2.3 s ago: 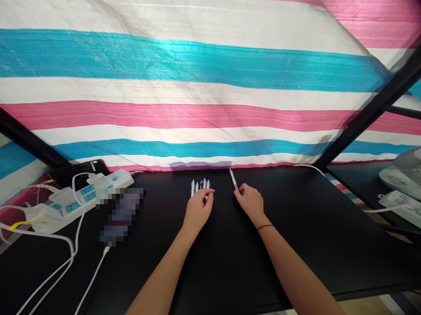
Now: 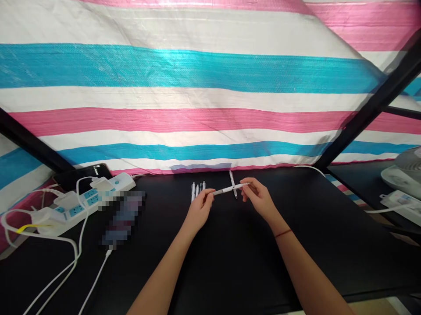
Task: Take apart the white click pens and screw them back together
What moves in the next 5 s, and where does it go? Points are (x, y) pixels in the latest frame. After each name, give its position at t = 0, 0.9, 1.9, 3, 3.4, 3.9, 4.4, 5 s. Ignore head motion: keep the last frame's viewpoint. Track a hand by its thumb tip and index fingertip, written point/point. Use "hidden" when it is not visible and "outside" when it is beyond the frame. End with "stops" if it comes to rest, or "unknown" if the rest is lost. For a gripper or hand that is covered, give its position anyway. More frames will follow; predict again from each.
white click pen: (228, 189) (228, 189) (231, 183) (238, 181) (237, 181) (226, 187) stops
right hand: (243, 186)/(241, 183) (249, 181)/(246, 183) (251, 182)/(251, 182) (257, 179)/(256, 178) (258, 178)/(257, 177) (248, 182)/(246, 184) (248, 182)/(248, 189) (243, 192)/(241, 187)

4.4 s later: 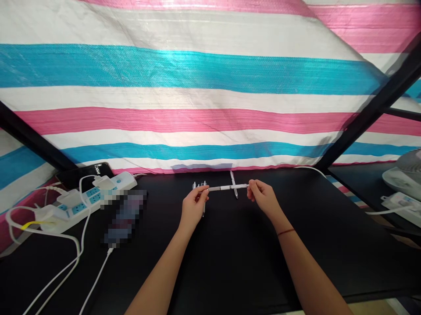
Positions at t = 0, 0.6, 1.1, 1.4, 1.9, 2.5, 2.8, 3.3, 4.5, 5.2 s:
white click pen: (227, 187) (226, 188) (227, 190) (226, 189) (239, 203) (239, 210) stops
left hand: (208, 191)/(208, 187) (207, 189)/(208, 188) (208, 189)/(208, 195) (207, 189)/(207, 197) (241, 215)/(245, 213) (243, 217)/(244, 218) (239, 210)/(241, 212) (242, 214)/(242, 214) stops
right hand: (249, 182)/(248, 189) (243, 192)/(241, 187) (243, 191)/(241, 184) (243, 191)/(240, 188) (241, 188)/(244, 180) (235, 192)/(239, 188) (233, 195)/(236, 182) (234, 196)/(236, 186) stops

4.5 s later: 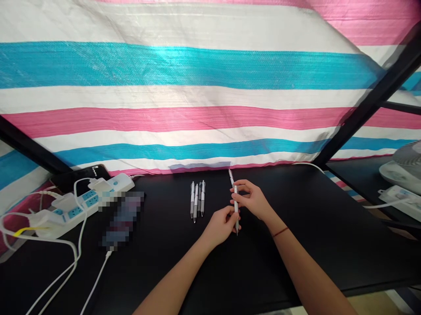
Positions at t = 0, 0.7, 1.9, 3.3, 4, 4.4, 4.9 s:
white click pen: (236, 207) (236, 208) (216, 190) (236, 182) stops
white click pen: (203, 199) (203, 199) (203, 199) (203, 199) (211, 195) (226, 193) (223, 199)
left hand: (241, 213)/(242, 214) (240, 213)/(241, 214) (224, 199)/(224, 195) (219, 199)/(221, 194) (209, 200)/(207, 201) (217, 200)/(219, 197) (216, 198)/(217, 200)
right hand: (233, 195)/(234, 185) (233, 194)/(235, 185) (230, 199)/(230, 194) (239, 189)/(244, 196) (241, 188)/(243, 195) (238, 186)/(236, 195) (236, 192)/(240, 202)

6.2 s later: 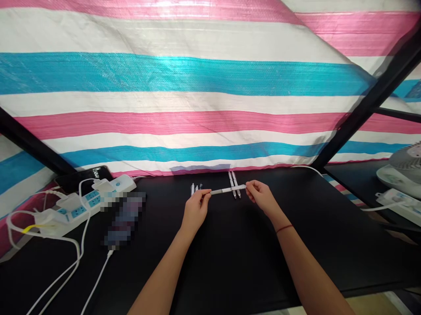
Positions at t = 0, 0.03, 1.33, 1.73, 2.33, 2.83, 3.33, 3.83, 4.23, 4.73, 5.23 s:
white click pen: (227, 190) (227, 190) (227, 189) (227, 190) (229, 188) (240, 175) (240, 175) (234, 179) (229, 184) (226, 186) (225, 187)
left hand: (209, 195)/(211, 192) (209, 195)/(211, 192) (209, 195)/(211, 192) (209, 194)/(211, 191) (209, 192)/(210, 192) (206, 191)/(208, 186) (203, 189)/(203, 185) (204, 190)/(204, 186) (208, 191)/(208, 187) stops
right hand: (245, 182)/(248, 191) (245, 183)/(247, 190) (246, 182)/(246, 185) (246, 183)/(247, 187) (248, 183)/(248, 184) (258, 179)/(257, 178) (254, 179)/(253, 178) (255, 178)/(253, 177) (251, 179)/(250, 178) (248, 181)/(247, 180) (246, 182)/(245, 188)

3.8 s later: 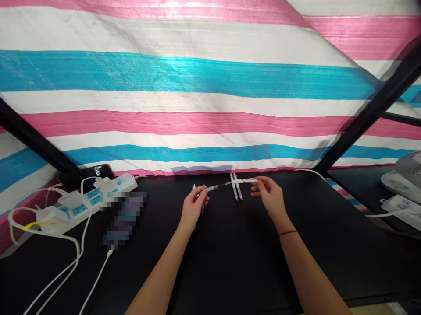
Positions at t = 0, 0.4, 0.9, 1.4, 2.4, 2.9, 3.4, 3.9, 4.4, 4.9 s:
white click pen: (237, 181) (231, 186) (228, 188) (227, 189) (227, 191) (226, 191) (226, 195) (225, 192) (234, 195) (237, 207)
left hand: (206, 191)/(206, 187) (210, 193)/(210, 188) (211, 194)/(211, 189) (211, 193)/(211, 190) (210, 192)/(210, 191) (210, 192)/(210, 191) (210, 192)/(211, 193) (209, 191)/(211, 194) (220, 199)/(223, 209) (239, 215)/(243, 212)
right hand: (257, 180)/(256, 180) (254, 181)/(252, 181) (251, 183)/(249, 182) (249, 184)/(248, 191) (244, 191)/(244, 193) (244, 193)/(243, 190) (243, 194)/(241, 193) (241, 198)/(239, 190) (249, 187)/(248, 185) (235, 196)/(236, 185)

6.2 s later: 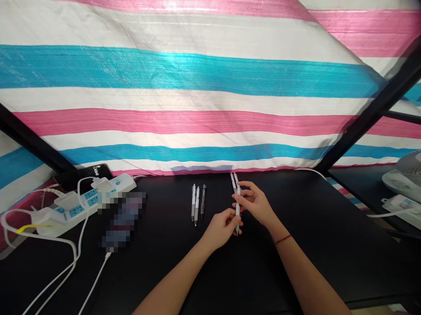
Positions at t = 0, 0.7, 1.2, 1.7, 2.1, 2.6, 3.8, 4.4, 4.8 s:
white click pen: (237, 209) (238, 210) (238, 209) (238, 209) (238, 210) (218, 195) (242, 186) (241, 181) (241, 181)
dark click pen: (203, 201) (203, 201) (203, 201) (203, 201) (203, 201) (203, 201) (203, 196) (225, 199) (226, 198)
left hand: (242, 218)/(244, 219) (243, 218)/(244, 218) (241, 217)/(244, 218) (241, 217)/(244, 218) (242, 217)/(244, 218) (224, 201)/(224, 197) (203, 201)/(201, 200) (217, 203)/(220, 202) (215, 202)/(218, 206)
right hand: (237, 197)/(238, 188) (237, 197)/(238, 187) (238, 196)/(238, 186) (237, 196)/(237, 186) (237, 196)/(236, 188) (226, 209)/(226, 211) (245, 192)/(246, 197) (235, 192)/(233, 192) (240, 189)/(242, 198)

